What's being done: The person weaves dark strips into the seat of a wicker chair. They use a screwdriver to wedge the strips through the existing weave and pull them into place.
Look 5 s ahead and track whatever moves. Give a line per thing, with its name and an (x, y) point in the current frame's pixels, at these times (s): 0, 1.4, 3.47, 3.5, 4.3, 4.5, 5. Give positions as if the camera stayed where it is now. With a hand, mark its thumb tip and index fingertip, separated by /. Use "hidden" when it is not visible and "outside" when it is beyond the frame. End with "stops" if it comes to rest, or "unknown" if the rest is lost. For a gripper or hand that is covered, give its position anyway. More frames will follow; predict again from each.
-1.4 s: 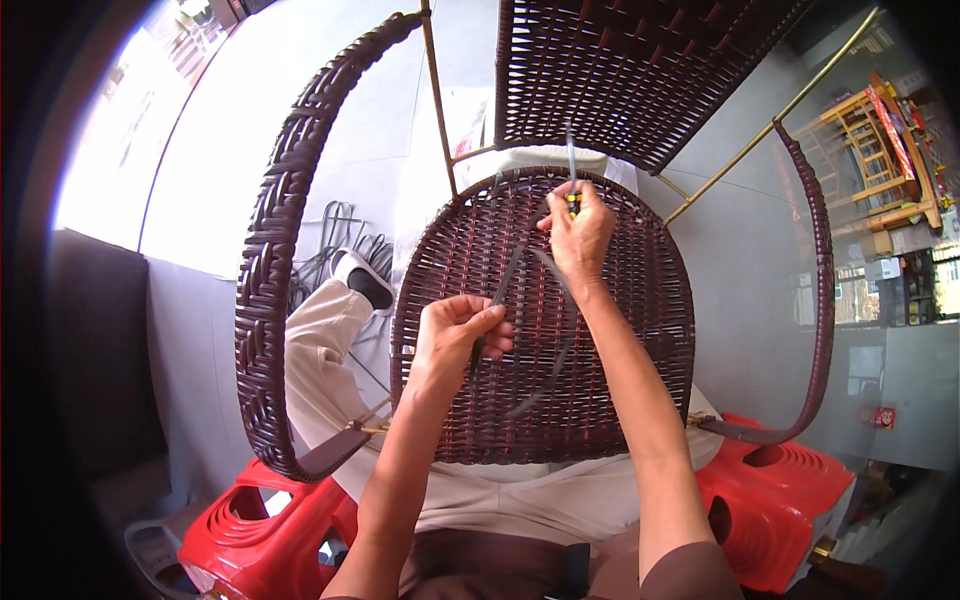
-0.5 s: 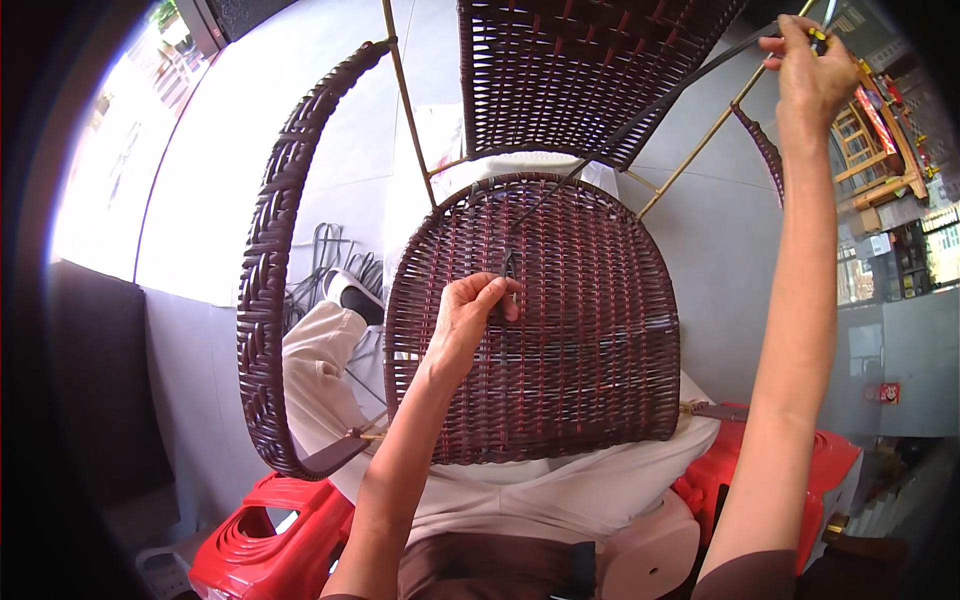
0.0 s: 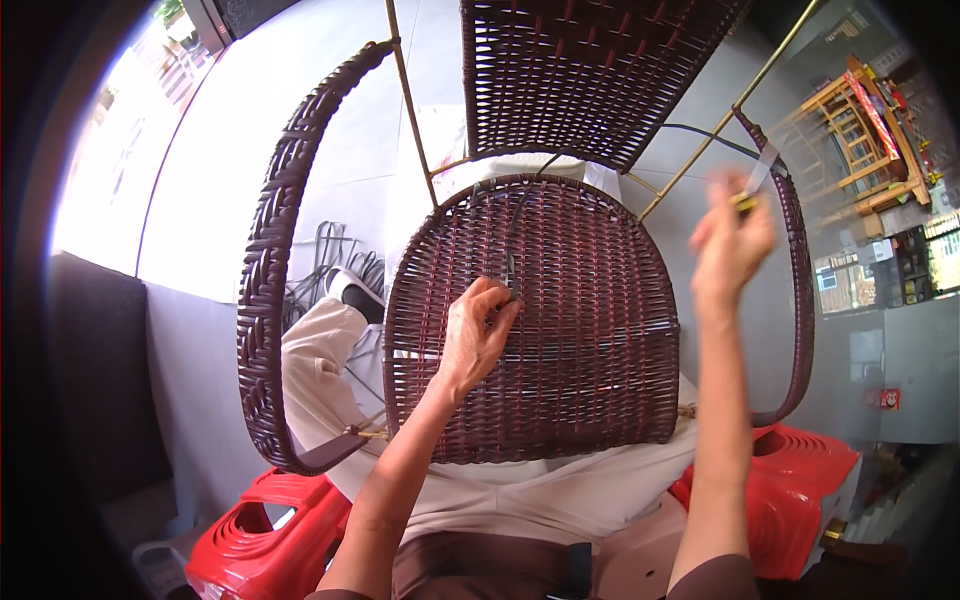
yellow and black screwdriver: (749, 190) (576, 246) (504, 220) (503, 219) (545, 203) (547, 201) (553, 161)
dark flat wicker strip: (693, 129) (548, 193) (490, 240) (491, 240) (571, 193) (572, 188) (582, 157)
left hand: (514, 303)/(514, 300) (515, 241)/(528, 245) (470, 255)/(476, 261) (470, 256)/(477, 261) (497, 308)/(510, 310) (500, 309)/(510, 311) (513, 261)/(517, 274)
right hand: (718, 180)/(717, 178) (549, 253)/(549, 251) (503, 239)/(508, 229) (500, 233)/(507, 223) (523, 216)/(526, 221) (519, 221)/(525, 219) (527, 163)/(529, 161)

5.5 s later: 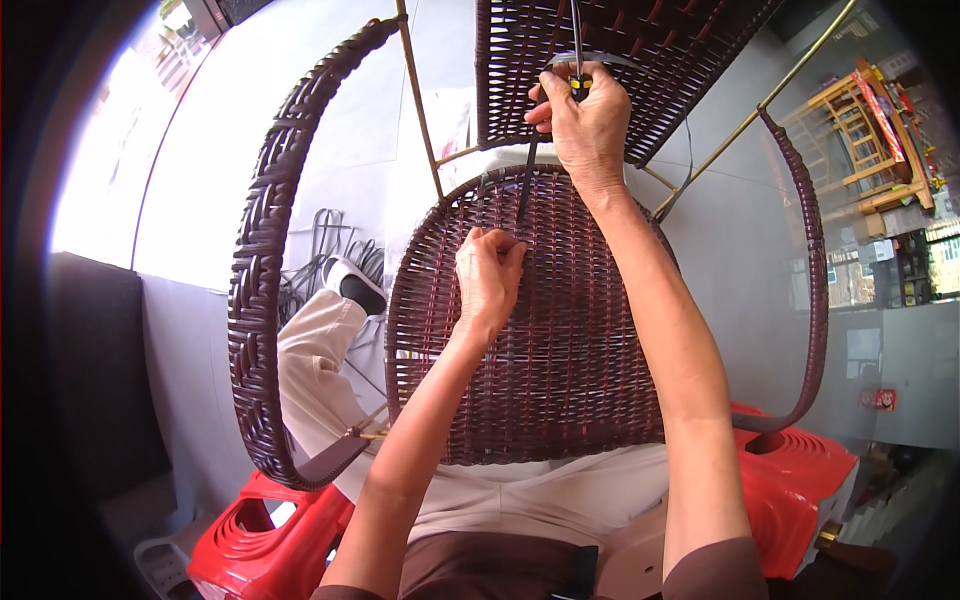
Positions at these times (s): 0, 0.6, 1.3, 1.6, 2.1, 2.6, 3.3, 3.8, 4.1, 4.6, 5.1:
yellow and black screwdriver: (579, 69) (606, 32) (641, 77) (734, 138) (663, 367) (755, 421) (817, 438) (807, 444) (786, 438) (618, 423) (578, 420)
dark flat wicker strip: (621, 61) (647, 13) (630, 28) (711, 98) (583, 370) (555, 396) (600, 452) (610, 455) (586, 455) (548, 438) (554, 390)
left hand: (522, 250)/(514, 251) (513, 215)/(505, 208) (520, 201)/(511, 198) (518, 199)/(514, 196) (532, 251)/(533, 245) (583, 428)/(588, 413) (610, 509)/(633, 473) (614, 505)/(639, 468) (586, 508)/(615, 478) (498, 381)/(504, 352) (508, 386)/(510, 389)
right hand: (541, 73)/(542, 76) (560, 29)/(558, 31) (591, 92)/(587, 84) (679, 140)/(673, 140) (615, 364)/(619, 360) (717, 408)/(714, 409) (830, 421)/(815, 421) (796, 437)/(789, 429) (759, 441)/(756, 437) (578, 430)/(576, 431) (547, 416)/(543, 419)

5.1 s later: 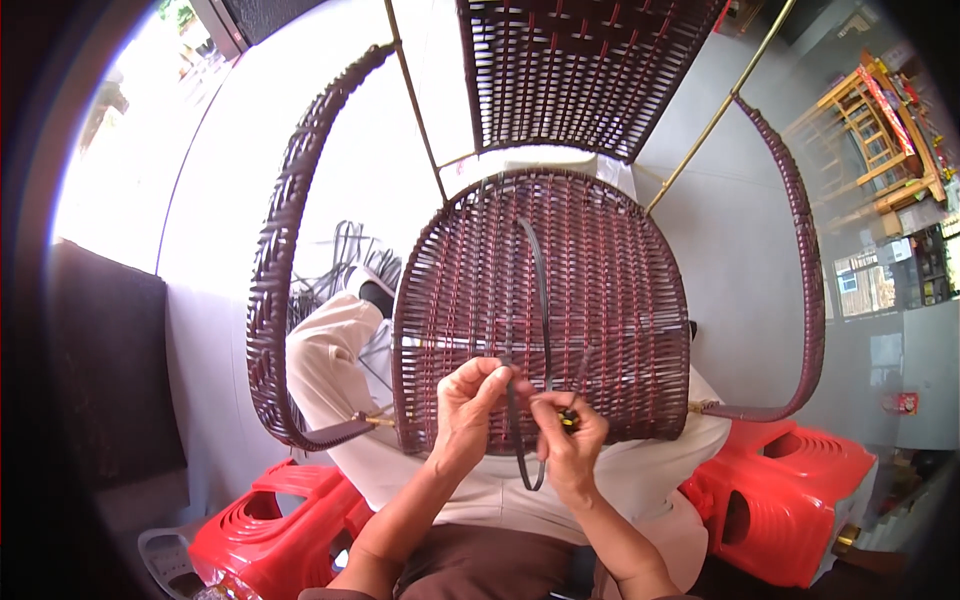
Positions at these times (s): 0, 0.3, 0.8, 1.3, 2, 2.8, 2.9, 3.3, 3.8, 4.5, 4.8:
yellow and black screwdriver: (571, 405) (585, 246) (591, 226) (529, 313) (555, 257) (553, 258) (554, 256) (542, 252) stops
dark flat wicker strip: (547, 375) (569, 373) (571, 365) (489, 392) (513, 384) (517, 392) (518, 393) (517, 392) (518, 395) (527, 399) (526, 398)
left hand: (503, 371)/(505, 373) (471, 353)/(477, 359) (463, 345)/(470, 350) (483, 206)/(490, 211) (514, 236)/(522, 249) (512, 239)/(519, 248) (510, 237)/(520, 250) (510, 237)/(518, 249) (510, 237)/(516, 249) (506, 234)/(517, 249) (501, 230)/(510, 246)
right hand: (540, 401)/(537, 403) (556, 244)/(566, 243) (563, 235)/(563, 236) (494, 319)/(508, 313) (557, 263)/(557, 250) (546, 260)/(543, 238) (548, 259)/(546, 239) (542, 270)/(542, 245) (548, 275)/(543, 251) stops

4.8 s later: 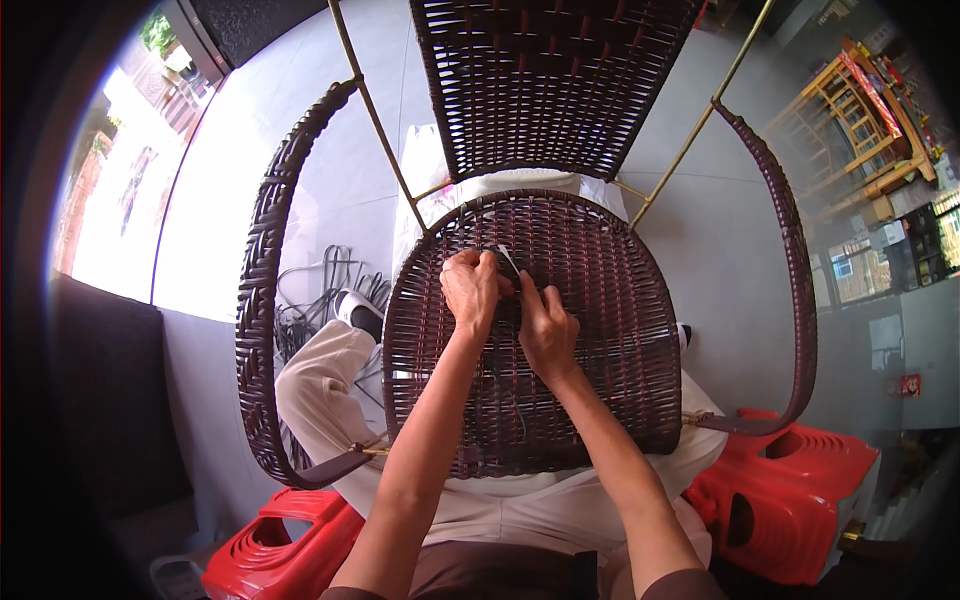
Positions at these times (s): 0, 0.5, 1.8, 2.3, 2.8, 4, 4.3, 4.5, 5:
dark flat wicker strip: (519, 421) (519, 422) (504, 442) (513, 450) (524, 451) (521, 424) (530, 426) (532, 425) (555, 440)
left hand: (484, 256)/(494, 272) (492, 253)/(500, 268) (495, 252)/(501, 269) (498, 242)/(502, 262) (495, 260)/(503, 268) (501, 262)/(493, 247) (499, 264)/(498, 240) (496, 261)/(497, 237) (500, 251)/(489, 232)
right hand: (538, 303)/(528, 273) (534, 298)/(527, 274) (530, 293)/(526, 265) (531, 291)/(527, 266) (527, 286)/(526, 265) stops

